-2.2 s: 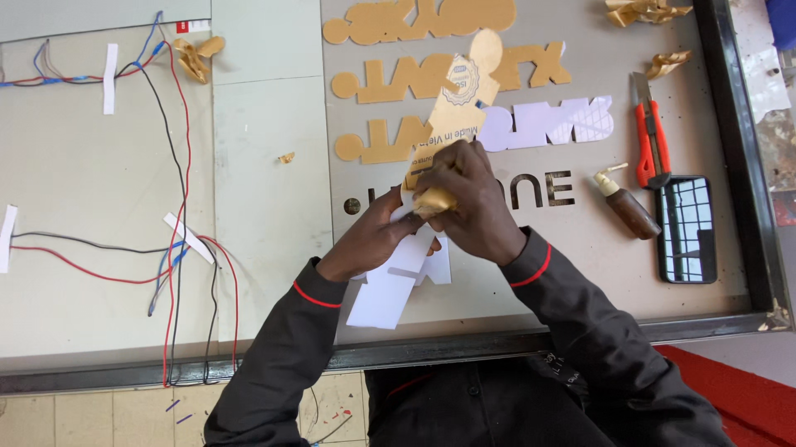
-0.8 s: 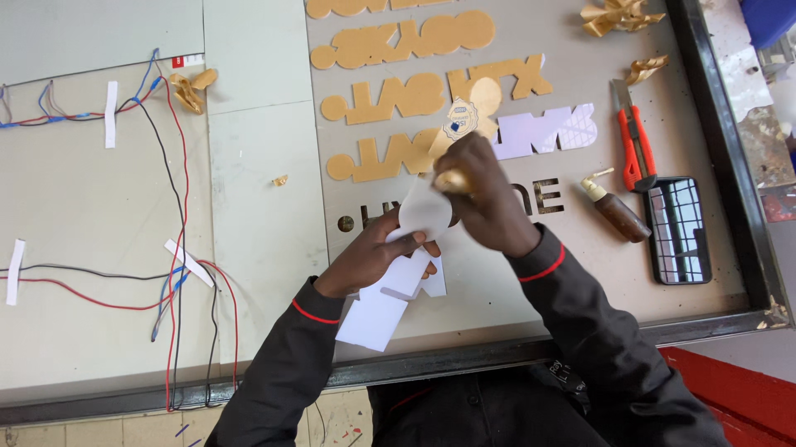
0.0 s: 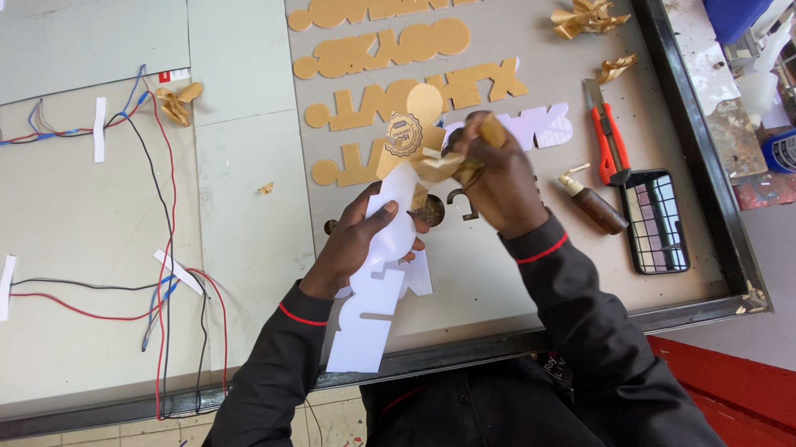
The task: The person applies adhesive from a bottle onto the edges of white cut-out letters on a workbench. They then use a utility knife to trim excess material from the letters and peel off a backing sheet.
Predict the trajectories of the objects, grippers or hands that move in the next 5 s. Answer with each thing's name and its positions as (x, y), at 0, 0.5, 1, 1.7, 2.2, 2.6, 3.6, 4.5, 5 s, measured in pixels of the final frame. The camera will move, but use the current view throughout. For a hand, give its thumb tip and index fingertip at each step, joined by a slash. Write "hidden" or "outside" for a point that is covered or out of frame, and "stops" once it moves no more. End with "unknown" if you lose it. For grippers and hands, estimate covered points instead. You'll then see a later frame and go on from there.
long white acrylic letter cut-out: (389, 230) (360, 226) (363, 230) (360, 234) (360, 237) (334, 227) (373, 253) (361, 267) (361, 273)
tan backing paper: (458, 155) (542, 119) (422, 202) (415, 209) (415, 213) (427, 201) (433, 196) (401, 200) (401, 199)
left hand: (400, 206)/(411, 192) (364, 195)/(377, 186) (381, 214)/(399, 202) (374, 211)/(396, 209) (377, 213)/(395, 211) (358, 200)/(367, 177) (399, 227)/(405, 223) (386, 230)/(398, 205) (390, 237)/(405, 216)
right hand: (466, 141)/(473, 131) (552, 93)/(566, 95) (427, 205)/(403, 184) (409, 201)/(402, 197) (404, 200)/(402, 198) (422, 198)/(425, 192) (431, 213)/(421, 182) (397, 196)/(390, 196) (401, 192)/(389, 191)

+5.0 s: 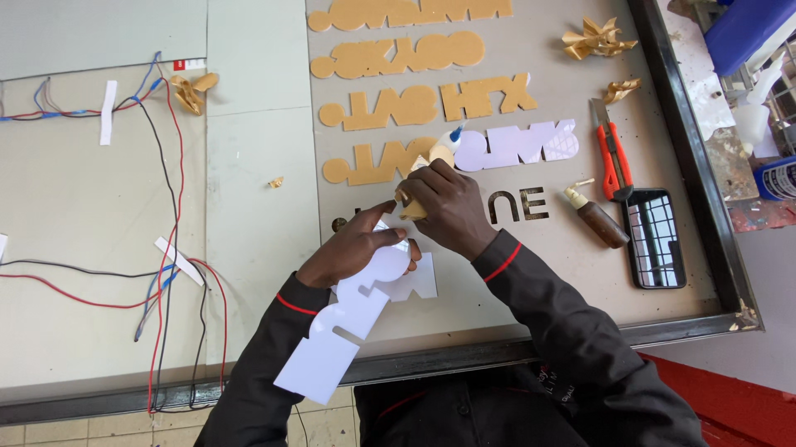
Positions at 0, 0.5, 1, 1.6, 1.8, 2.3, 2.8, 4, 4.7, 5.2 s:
long white acrylic letter cut-out: (372, 271) (367, 270) (373, 274) (383, 258) (382, 253) (376, 240) (375, 229) (368, 227) (343, 218) (360, 237)
tan backing paper: (414, 201) (404, 199) (406, 207) (456, 151) (466, 151) (467, 152) (475, 148) (451, 171) (486, 153) (416, 159)
left hand: (403, 236)/(418, 217) (390, 227)/(403, 205) (395, 230)/(409, 209) (412, 231)/(422, 216) (408, 225)/(420, 214) (403, 223)/(410, 200) (391, 206)/(408, 201) (386, 209)/(398, 213) (383, 208)/(391, 184) (375, 219)/(374, 158)
right hand: (414, 194)/(404, 191) (408, 192)/(400, 193) (408, 196)/(401, 201) (469, 142)/(468, 137) (481, 131)/(479, 127) (434, 156)/(452, 129) (465, 136)/(470, 144) (424, 159)/(427, 146) (478, 133)/(479, 140) (413, 140)/(402, 138)

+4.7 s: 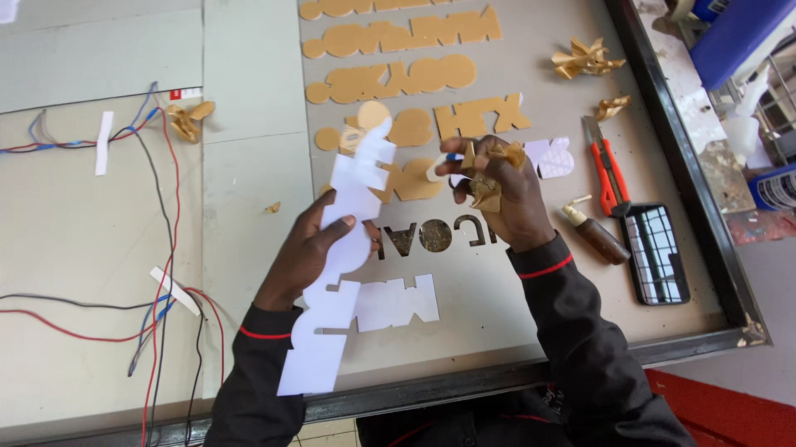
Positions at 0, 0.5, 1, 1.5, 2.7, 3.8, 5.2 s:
long white acrylic letter cut-out: (343, 248) (361, 265) (359, 292) (359, 291) (363, 298) (346, 257) (395, 209)
tan backing paper: (485, 178) (414, 184) (399, 209) (396, 205) (408, 222) (564, 77) (627, 84)
left hand: (384, 238)/(391, 211) (376, 247)/(373, 185) (380, 256)/(383, 183) (377, 251)/(382, 186) (388, 261)/(391, 198) (344, 217)/(345, 181) (194, 184)/(174, 160)
right hand: (477, 158)/(477, 165) (411, 165)/(400, 164) (397, 179)/(392, 188) (396, 182)/(391, 190) (411, 206)/(396, 206) (566, 69)/(567, 69) (490, 248)/(466, 188)

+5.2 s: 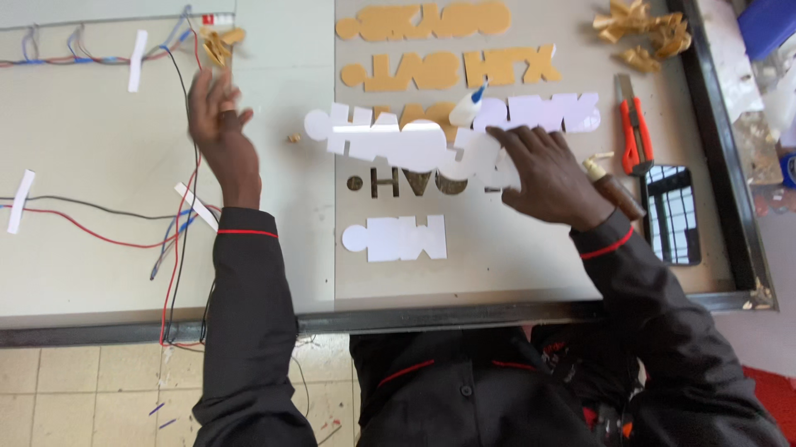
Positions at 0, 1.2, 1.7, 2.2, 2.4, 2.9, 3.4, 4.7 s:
long white acrylic letter cut-out: (417, 145) (414, 146) (438, 138) (420, 113) (432, 123) (419, 135) (420, 110) (381, 43)
small white glue bottle with blue nozzle: (466, 109) (466, 109) (466, 109) (466, 109) (466, 109) (466, 109) (555, 125) (561, 129)
brown pump bottle: (616, 194) (616, 194) (616, 194) (616, 194) (616, 194) (616, 194) (633, 201) (638, 203)
left hand: (225, 96)/(208, 72) (316, 171)/(293, 114) (334, 160)/(311, 105) (326, 155)/(297, 94) (338, 162)/(317, 99) (329, 169)/(314, 111) (322, 167)/(315, 112) (334, 149)/(309, 108)
right hand: (507, 193)/(490, 128) (523, 196)/(539, 140) (438, 228)/(439, 178) (375, 272)/(351, 219) (358, 246)/(347, 190) (521, 212)/(524, 169) (551, 129)/(551, 115) (547, 128)/(561, 117)

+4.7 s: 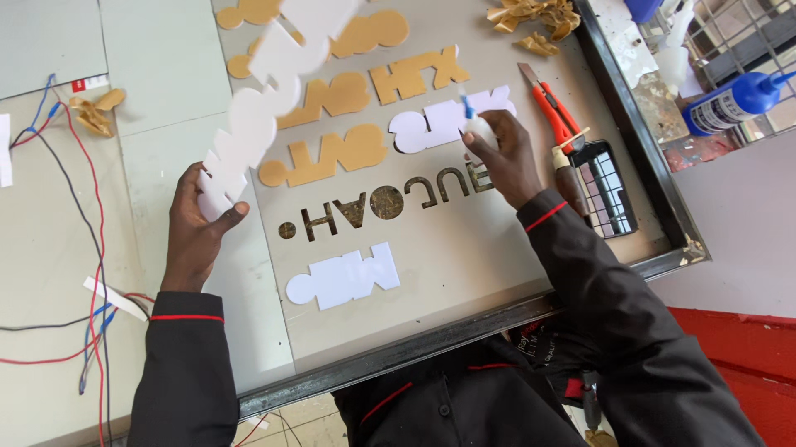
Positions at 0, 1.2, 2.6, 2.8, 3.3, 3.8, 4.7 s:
long white acrylic letter cut-out: (274, 81) (241, 108) (259, 134) stops
small white glue bottle with blue nozzle: (479, 130) (353, 200) (355, 203) (357, 200) (362, 198) (363, 193) (371, 190)
left hand: (251, 202)/(213, 164) (261, 193)/(234, 165) (264, 199)/(239, 162) stops
right hand: (464, 134)/(476, 119) (337, 209)/(341, 190) (337, 214)/(346, 192) (340, 211)/(349, 189) (345, 207)/(354, 188) (347, 202)/(356, 183) (356, 197)/(364, 180)

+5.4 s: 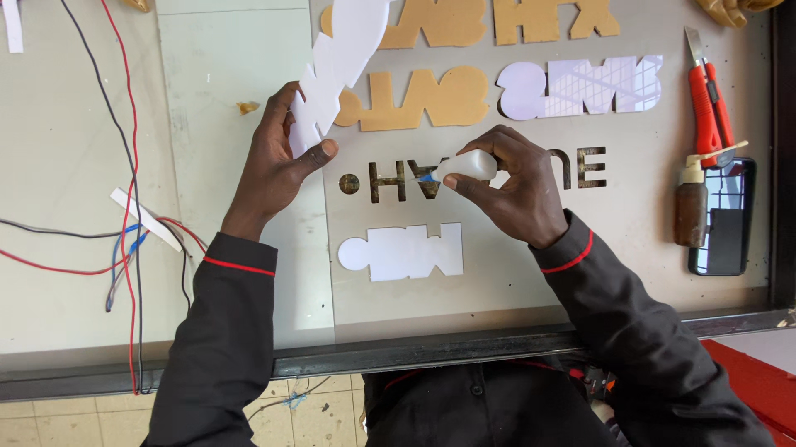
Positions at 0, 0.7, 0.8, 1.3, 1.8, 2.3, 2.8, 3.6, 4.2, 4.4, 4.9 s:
small white glue bottle with blue nozzle: (464, 168) (464, 183) (464, 183) (452, 183) (447, 177) (438, 183) (432, 190) (422, 185) (424, 166) (423, 161) (431, 159)
right hand: (447, 174)/(460, 154) (449, 194)/(456, 172) (448, 196)/(454, 172) (437, 192)/(445, 170) (430, 190)/(445, 165) (421, 197)/(434, 171) (417, 205)/(426, 179) (407, 199)/(416, 174) (410, 180)/(423, 155) (409, 174)/(424, 150) (415, 171)/(432, 149)

